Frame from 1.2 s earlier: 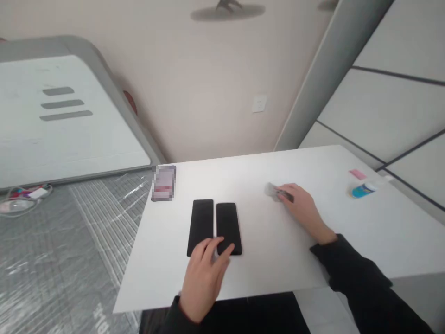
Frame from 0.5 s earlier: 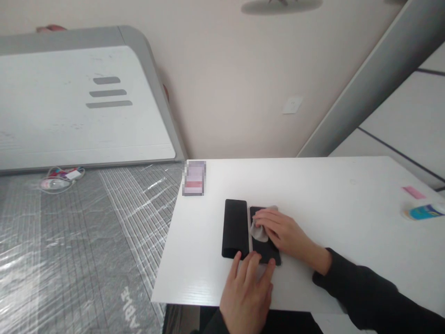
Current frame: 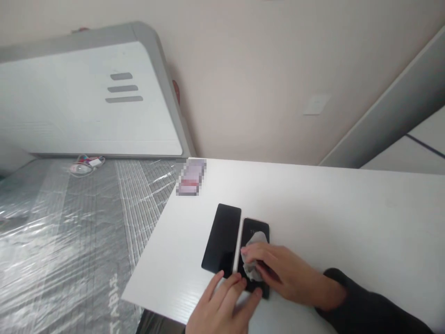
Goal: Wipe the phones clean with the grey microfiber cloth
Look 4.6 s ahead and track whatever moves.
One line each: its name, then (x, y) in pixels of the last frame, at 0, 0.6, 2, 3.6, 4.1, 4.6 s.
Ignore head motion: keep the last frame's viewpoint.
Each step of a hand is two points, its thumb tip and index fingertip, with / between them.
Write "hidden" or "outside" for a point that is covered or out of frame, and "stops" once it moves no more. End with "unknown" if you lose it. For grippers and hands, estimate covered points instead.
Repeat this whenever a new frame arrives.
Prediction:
grey microfiber cloth: (254, 255) (259, 230) (253, 253) (255, 229) (243, 259) (253, 235)
left hand: (246, 302)/(260, 291) (245, 304)/(262, 291) (240, 302)/(254, 295) (240, 293)/(251, 291) (246, 292)/(254, 293) (243, 294)/(253, 293)
right hand: (260, 257)/(246, 260) (265, 245)/(257, 246) (273, 265)/(264, 274) (260, 264)/(246, 241) (263, 291)/(243, 262) (260, 274)/(245, 249)

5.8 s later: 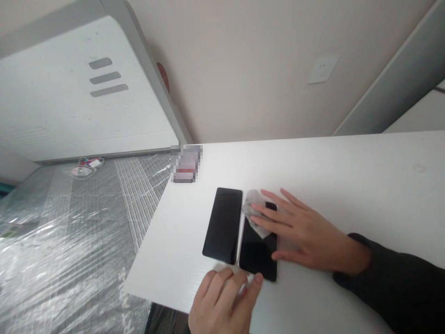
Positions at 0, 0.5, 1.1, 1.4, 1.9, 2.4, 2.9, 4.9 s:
grey microfiber cloth: (257, 213) (258, 225) (257, 227) (259, 226) (250, 237) (267, 208) (259, 243) (271, 210)
left hand: (247, 286)/(261, 279) (247, 286)/(263, 279) (250, 296)/(264, 282) (248, 293)/(261, 276) (248, 292)/(261, 277) (247, 290)/(260, 274) (247, 290)/(259, 275) (250, 293)/(262, 272)
right hand: (265, 265)/(246, 229) (280, 280)/(253, 238) (280, 282)/(254, 242) (278, 265)/(259, 237) (277, 269)/(262, 253) (272, 239)/(259, 228) (274, 268)/(259, 241) (276, 249)/(261, 228)

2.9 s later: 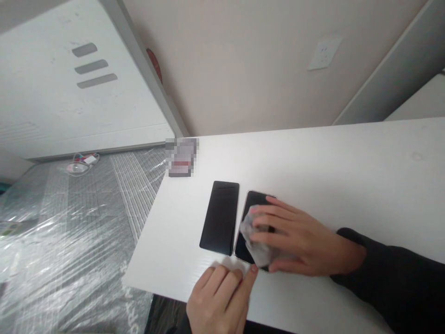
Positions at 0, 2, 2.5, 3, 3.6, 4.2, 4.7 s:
grey microfiber cloth: (255, 235) (266, 202) (256, 231) (258, 231) (255, 222) (264, 204) (252, 218)
right hand: (269, 258)/(255, 233) (271, 241)/(257, 220) (272, 252)/(256, 238) (272, 249)/(255, 238) (264, 252)/(248, 228) (267, 244)/(256, 228) (267, 233)/(258, 228)

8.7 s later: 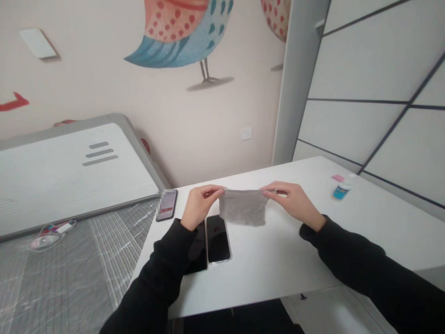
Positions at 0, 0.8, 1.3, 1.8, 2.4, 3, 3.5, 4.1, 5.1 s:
grey microfiber cloth: (243, 206) (259, 239) (258, 235) (258, 235) (258, 235) (258, 235) (258, 235) (258, 235) (205, 209)
small blue and white spray bottle: (342, 190) (342, 190) (342, 190) (311, 209) (285, 236) (284, 235) (296, 216) (311, 192) (311, 192)
left hand: (224, 191)/(225, 192) (255, 253)/(248, 221) (236, 241)/(240, 215) (208, 266)/(207, 240) (213, 269)/(212, 243) (213, 267)/(213, 243) (213, 267)/(213, 244) (212, 267)/(209, 239) (189, 273)/(168, 252)
right hand: (263, 192)/(261, 196) (267, 241)/(257, 219) (342, 190)/(352, 181) (305, 194)/(288, 190) (271, 231)/(261, 226) (270, 233)/(264, 230) unknown

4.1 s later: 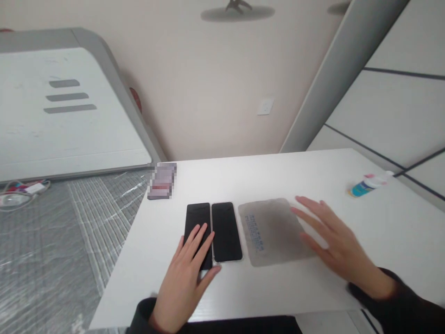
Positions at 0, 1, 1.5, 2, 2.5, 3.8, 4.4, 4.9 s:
grey microfiber cloth: (273, 231) (216, 196) (191, 226) (188, 247) (183, 249) (189, 222) (189, 224) (183, 245)
black phone with square corners: (198, 235) (180, 244) (171, 255) (183, 237) (183, 234) (178, 251) (179, 251) (184, 236)
left hand: (216, 262)/(215, 231) (188, 267)/(162, 243) (187, 270)/(161, 244) (184, 270)/(163, 245) (180, 271)/(154, 245) (186, 267)/(155, 244) stops
right hand: (302, 236)/(293, 212) (218, 229)/(222, 223) (194, 293)/(180, 243) (187, 326)/(176, 264) (182, 314)/(168, 258) (180, 300)/(176, 237) (181, 300)/(175, 240) (181, 306)/(171, 248)

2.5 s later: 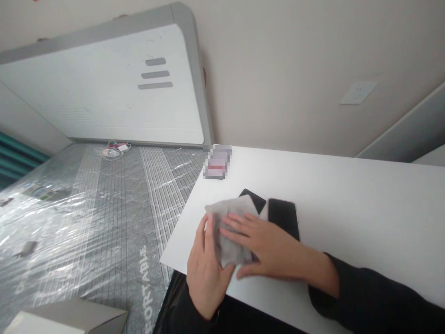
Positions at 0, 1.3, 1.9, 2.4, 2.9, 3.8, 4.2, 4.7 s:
grey microfiber cloth: (232, 228) (240, 205) (241, 207) (233, 224) (238, 222) (242, 207) (235, 228) (242, 204)
black phone with square corners: (245, 215) (236, 228) (237, 229) (243, 217) (245, 216) (236, 231) (243, 215) (235, 229)
right hand: (233, 286)/(219, 231) (231, 273)/(226, 214) (232, 273)/(226, 217) (232, 278)/(222, 223) (230, 278)/(222, 220) (231, 269)/(227, 216) (231, 278)/(221, 220) (232, 267)/(225, 216)

